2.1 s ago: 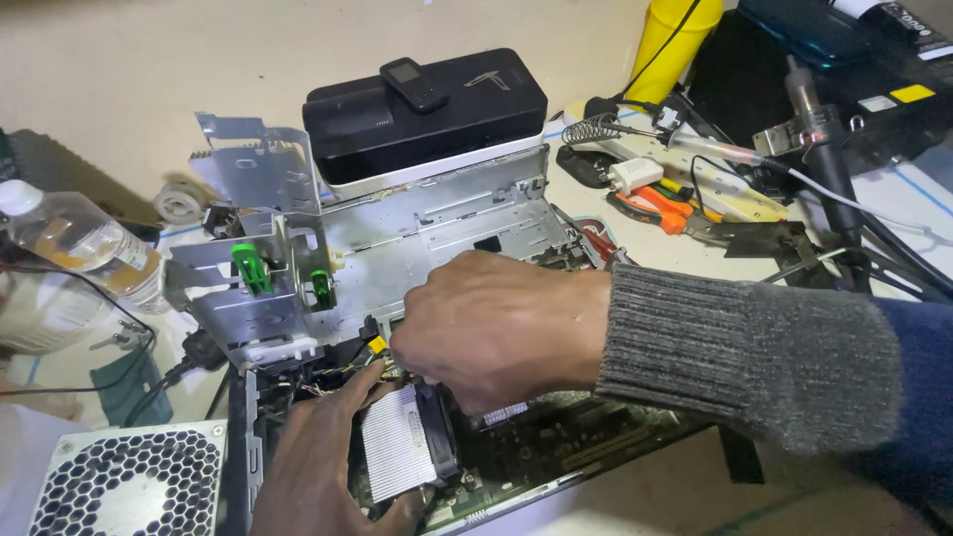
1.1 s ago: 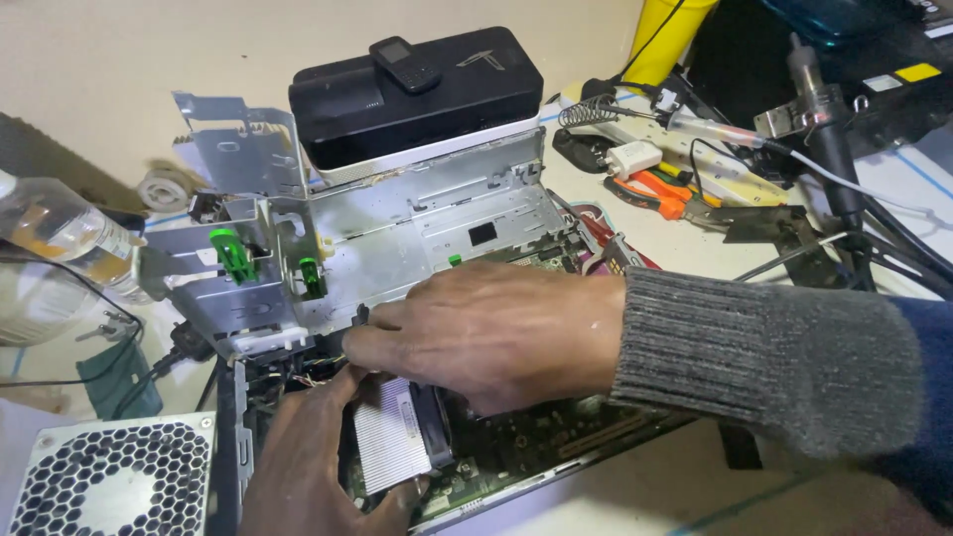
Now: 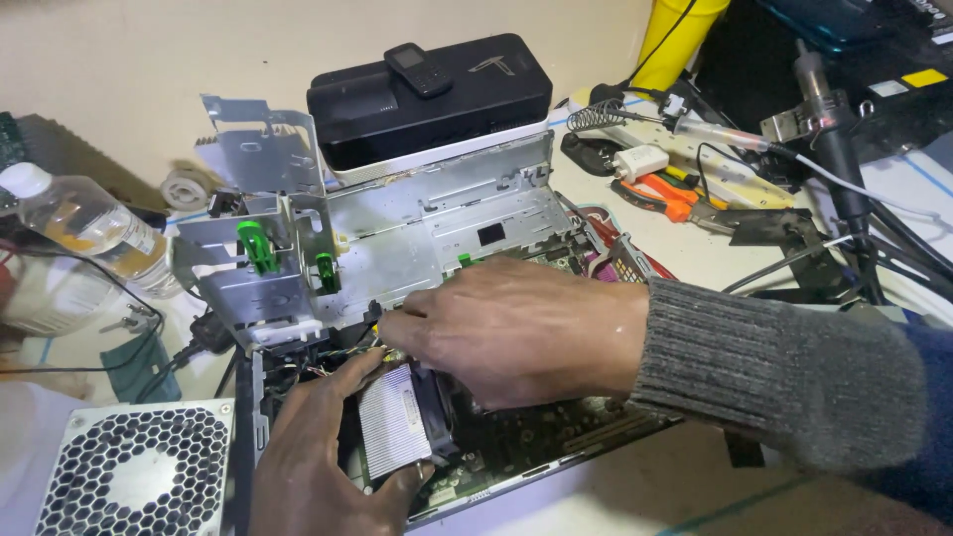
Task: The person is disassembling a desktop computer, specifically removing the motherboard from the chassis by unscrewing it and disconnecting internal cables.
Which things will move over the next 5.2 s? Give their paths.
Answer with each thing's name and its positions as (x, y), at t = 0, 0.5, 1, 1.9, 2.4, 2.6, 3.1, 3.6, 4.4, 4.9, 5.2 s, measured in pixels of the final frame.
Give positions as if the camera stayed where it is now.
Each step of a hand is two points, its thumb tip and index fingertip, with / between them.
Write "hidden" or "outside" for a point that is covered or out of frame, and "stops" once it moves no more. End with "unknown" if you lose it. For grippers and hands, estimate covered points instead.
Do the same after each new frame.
clear-handled screwdriver: hidden hidden (421, 335) (243, 378) (321, 377) hidden hidden hidden hidden hidden (292, 347)
left hand: (424, 465)/(375, 351) (413, 466)/(368, 343) (421, 475)/(361, 338) (150, 421)/(191, 374) (146, 433)/(171, 383) (155, 432)/(171, 381) (171, 425)/(174, 378) (177, 428)/(181, 376) (134, 431)/(181, 375) (132, 429)/(181, 376) (210, 417)/(213, 377)
right hand: (456, 337)/(447, 352) (490, 368)/(435, 375) (460, 337)/(434, 341) (242, 386)/(268, 386) (319, 398)/(339, 387) (308, 407)/(317, 396) (329, 408)/(312, 401) (315, 401)/(347, 407) (291, 420)/(140, 486) (319, 413)/(256, 466) (350, 320)/(327, 359)

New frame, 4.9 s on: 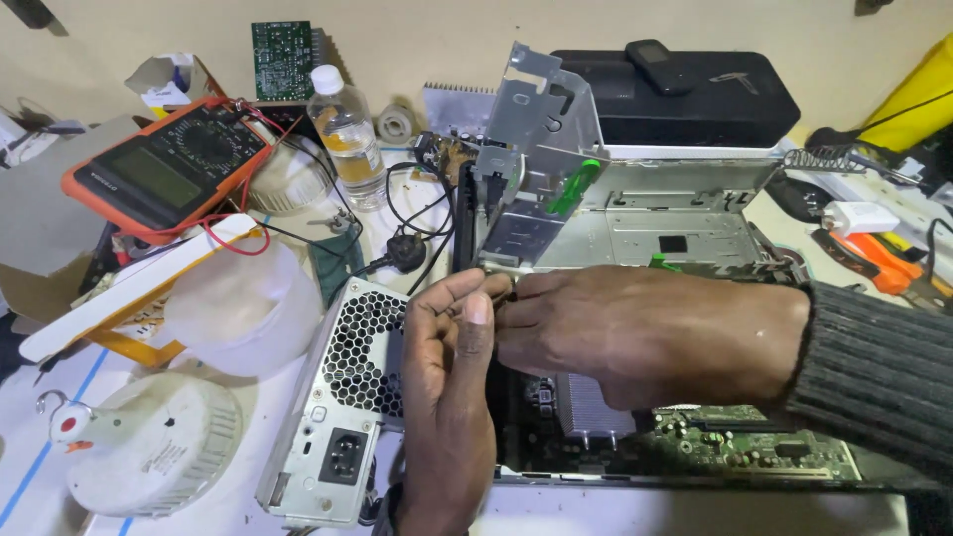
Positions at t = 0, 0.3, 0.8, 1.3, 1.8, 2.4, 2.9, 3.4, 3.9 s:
CPU heatsink with fan: (600, 404) (600, 404) (599, 382) (625, 361) (706, 310) (692, 304) (741, 275) (744, 173) (688, 197)
clear-handled screwdriver: hidden (623, 281) (796, 358) (872, 345) (898, 342) outside (952, 324) (918, 331) (889, 335)
left hand: (476, 305)/(483, 277) (523, 318)/(498, 287) (676, 429)/(614, 322) (703, 385)/(644, 291) (729, 308)/(701, 223) (650, 266)/(676, 261) (738, 240)/(714, 209) (746, 203)/(764, 113) (670, 241)/(703, 146)
right hand: (600, 349)/(538, 374) (694, 274)/(654, 302) (847, 386)/(838, 390) (918, 384)/(909, 374) (944, 389)/(948, 379) outside outside (952, 368)/outside (929, 373)/(932, 366)

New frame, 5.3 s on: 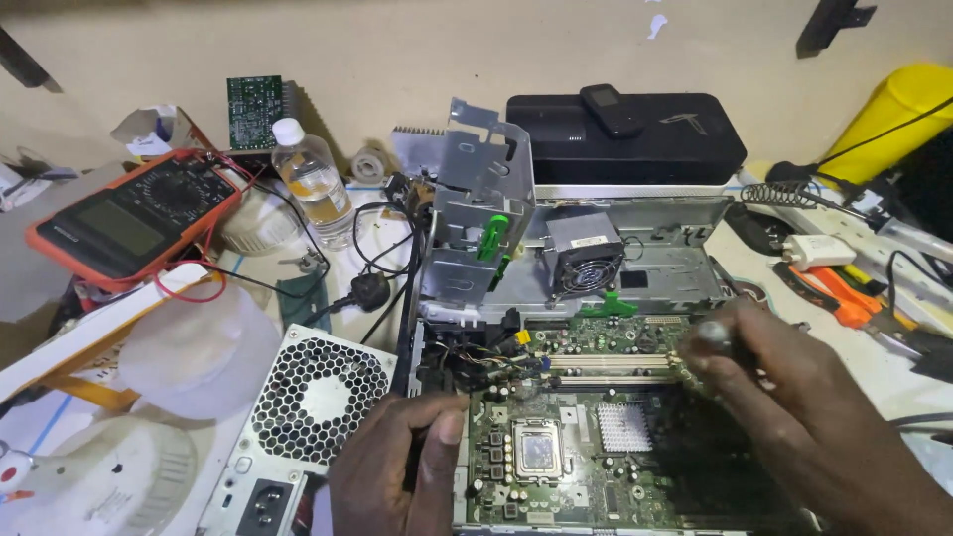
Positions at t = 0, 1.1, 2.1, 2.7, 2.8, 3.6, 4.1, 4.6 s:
clear-handled screwdriver: (709, 338) (625, 422) (635, 437) outside outside (930, 473) (894, 446) (894, 444)
green motherboard: (619, 421) (597, 411) (603, 418) (636, 419) (641, 417) (649, 420) (663, 424) (593, 409)
left hand: (453, 420)/(463, 410) (473, 410)/(456, 377) (493, 387)/(526, 347) (623, 457)/(621, 421) (657, 498)/(633, 424) (638, 485)/(655, 418) (678, 461)/(686, 417) (687, 409)/(657, 438)
right hand: (704, 356)/(690, 371) (623, 462)/(612, 420) (619, 467)/(613, 391) (929, 404)/(941, 403) (913, 413)/(924, 417) (883, 405)/(891, 399) (838, 411)/(849, 402) (837, 408)/(852, 395)

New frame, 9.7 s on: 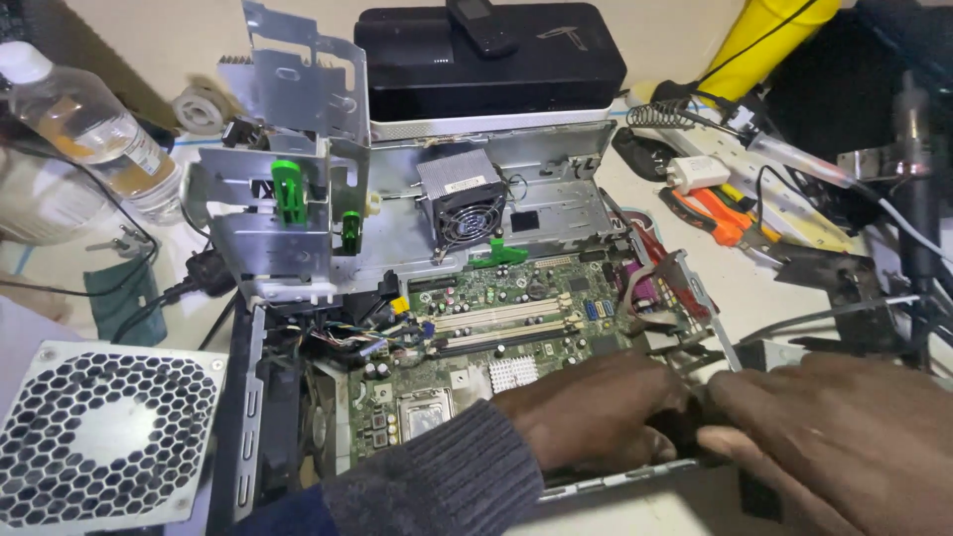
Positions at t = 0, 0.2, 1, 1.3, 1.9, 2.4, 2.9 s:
green motherboard: (512, 369) (505, 369) (511, 373) (506, 375) (501, 382) stops
left hand: (669, 447)/(683, 433) (654, 435)/(687, 423) (723, 454)/(708, 428) (711, 438)/(681, 431) (710, 436)/(677, 433) (758, 453)/(732, 424) (738, 441)/(699, 435)
right hand: (711, 456)/(728, 444) (777, 481)/(714, 442) (737, 481)/(730, 472) (838, 514)/(745, 464) (717, 460)/(734, 430) (683, 458)/(705, 427) (782, 445)/(769, 432)

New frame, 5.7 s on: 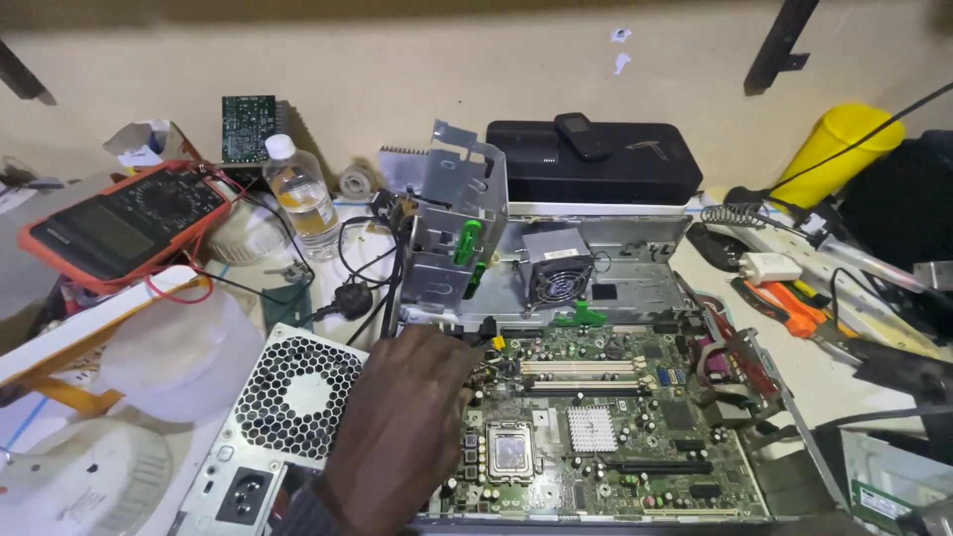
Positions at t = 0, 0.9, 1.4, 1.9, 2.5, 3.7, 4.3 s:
cable bundle with yellow and blue connectors: (485, 357) (492, 358) (466, 357) (466, 357) (506, 361) (488, 356) (520, 363)
left hand: (453, 402)/(479, 358) (469, 405)/(485, 405) (488, 457)/(503, 427) (476, 445)/(524, 432) (470, 379)/(499, 339) (482, 373)/(490, 330) (479, 346)/(489, 375)
right hand: outside/(867, 480) (609, 452)/(600, 429) (608, 478)/(591, 394) (616, 475)/(593, 392) (618, 476)/(601, 405) (622, 474)/(605, 400) (625, 471)/(605, 399)

